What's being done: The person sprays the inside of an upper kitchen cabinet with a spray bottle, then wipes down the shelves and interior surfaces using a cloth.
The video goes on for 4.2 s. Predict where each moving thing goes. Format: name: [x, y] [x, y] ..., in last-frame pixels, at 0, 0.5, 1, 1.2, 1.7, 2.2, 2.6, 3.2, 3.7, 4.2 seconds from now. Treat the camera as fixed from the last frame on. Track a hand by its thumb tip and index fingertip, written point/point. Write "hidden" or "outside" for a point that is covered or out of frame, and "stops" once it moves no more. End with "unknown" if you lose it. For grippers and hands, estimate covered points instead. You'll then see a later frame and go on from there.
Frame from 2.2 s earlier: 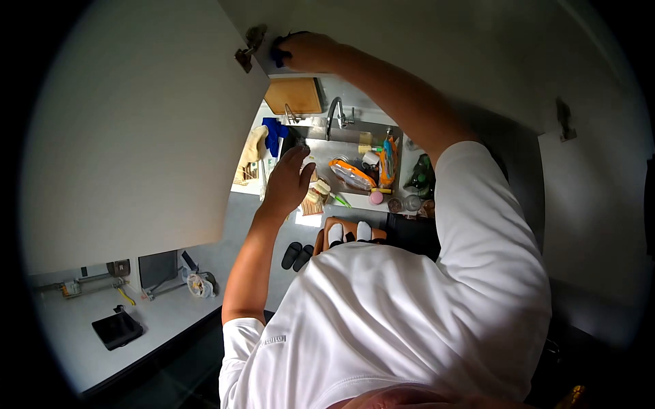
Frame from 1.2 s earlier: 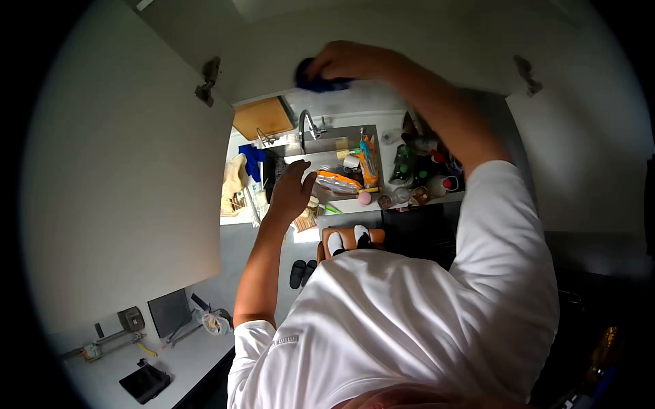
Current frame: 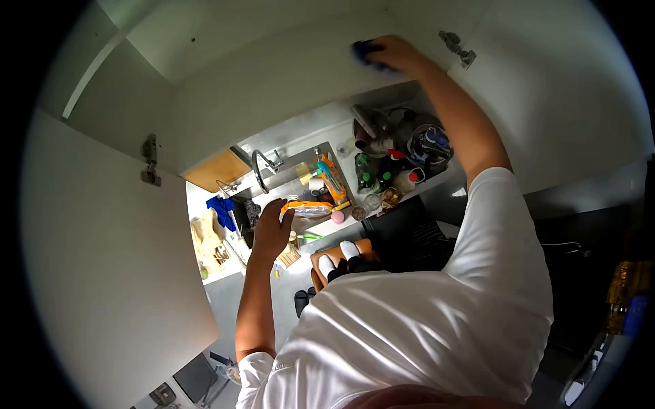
dark blue cleaning cloth: [368, 54] [253, 104] [391, 61] [285, 83] [325, 77] [422, 84] [356, 102] [196, 183] [261, 62] [236, 77]
left hand: [291, 211]/[284, 202] [300, 193]/[294, 183] [299, 202]/[292, 192] [294, 202]/[286, 193] [292, 201]/[286, 190] [313, 201]/[307, 190] [299, 219]/[291, 209] [251, 263]/[244, 256] [260, 250]/[254, 242] [260, 249]/[253, 243]
right hand: [364, 59]/[364, 54] [267, 111]/[268, 105] [384, 65]/[392, 58] [290, 94]/[295, 86] [338, 58]/[326, 60] [440, 74]/[436, 71] [368, 86]/[364, 84] [197, 162]/[196, 163] [260, 34]/[253, 48] [228, 91]/[229, 70]

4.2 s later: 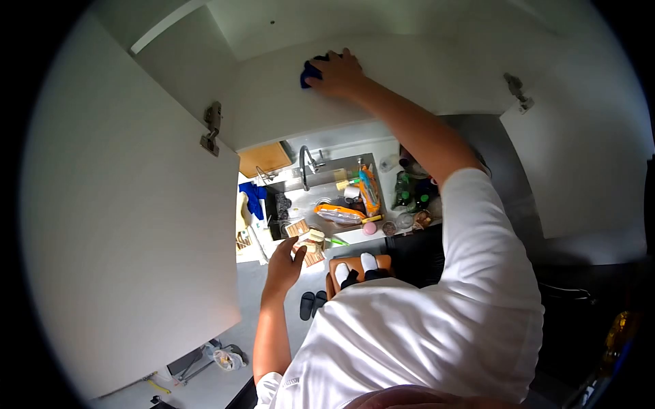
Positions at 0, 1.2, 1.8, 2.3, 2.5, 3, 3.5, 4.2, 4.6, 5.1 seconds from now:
dark blue cleaning cloth: [315, 72] [427, 40] outside outside [345, 5] [230, 70] [220, 88] [227, 23] [405, 4] [271, 22]
left hand: [303, 247]/[296, 239] [333, 182]/[328, 169] [303, 138]/[299, 121] [304, 136]/[285, 102] [304, 136]/[283, 101] [304, 136]/[282, 102] [306, 136]/[286, 106] stops
right hand: [305, 83]/[308, 62] [433, 37]/[433, 38] [245, 15]/[238, 7] [393, 1]/outside outside [224, 62]/[217, 53] [221, 80]/[219, 75] [245, 38]/[231, 33] [404, 12]/[393, 2] [279, 36]/[272, 34]

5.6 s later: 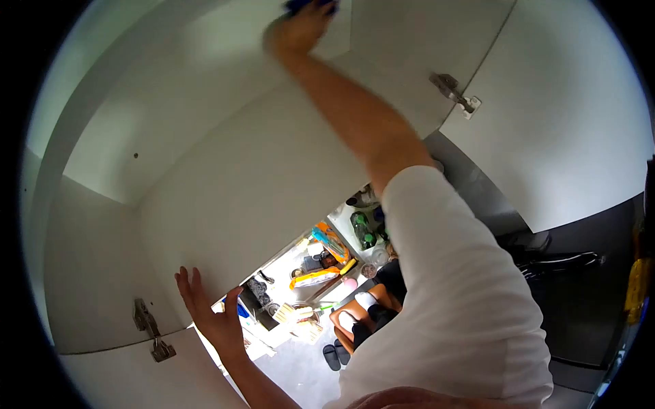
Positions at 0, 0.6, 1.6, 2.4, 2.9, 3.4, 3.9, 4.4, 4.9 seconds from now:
dark blue cleaning cloth: [309, 6] [313, 49] [347, 63] [380, 57] [409, 53] [422, 27] [390, 90] [167, 216] [138, 223]
left hand: [237, 287]/[196, 269] [238, 287]/[195, 270] [235, 286]/[193, 268] [230, 287]/[194, 268] [229, 290]/[193, 271] [230, 288]/[194, 270] [232, 288]/[195, 270] [232, 295]/[191, 284] [267, 338]/[233, 330]
right hand: [288, 17]/outside [287, 44]/[309, 34] [347, 56]/[346, 52] [412, 21]/[413, 7] [421, 57]/[420, 44] [430, 38]/[431, 31] [388, 91]/[391, 88] [183, 215]/[177, 209] [152, 224]/[156, 220]

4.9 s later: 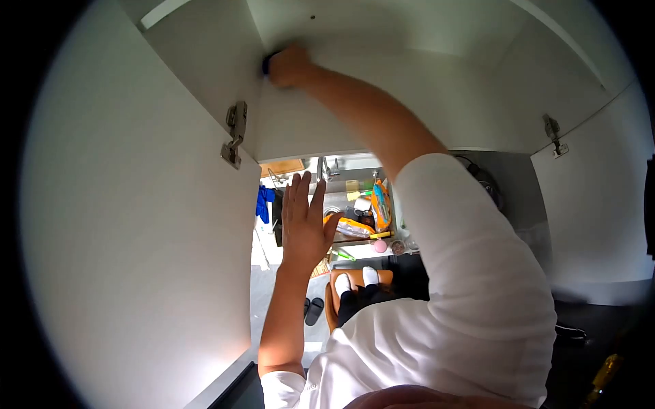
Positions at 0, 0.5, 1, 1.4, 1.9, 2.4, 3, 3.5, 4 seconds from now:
dark blue cleaning cloth: [270, 64] [268, 40] [278, 105] [462, 99] [411, 90] [395, 85] [278, 330] [256, 369] [222, 368]
left hand: [338, 212]/[321, 182] [324, 239]/[305, 212] [334, 229]/[317, 201] [363, 234]/[354, 204] [318, 291]/[302, 274] [282, 344]/[267, 336] [282, 341]/[271, 324] [254, 369]/[251, 362] [215, 366]/[215, 362]
right hand: [285, 73]/[288, 74] [276, 49]/[273, 42] [290, 102]/[277, 104] [466, 96]/[456, 95] [413, 81]/[405, 73] [389, 83]/[387, 72] [277, 327]/[268, 319] [251, 324]/[239, 313] [234, 319]/[213, 308]

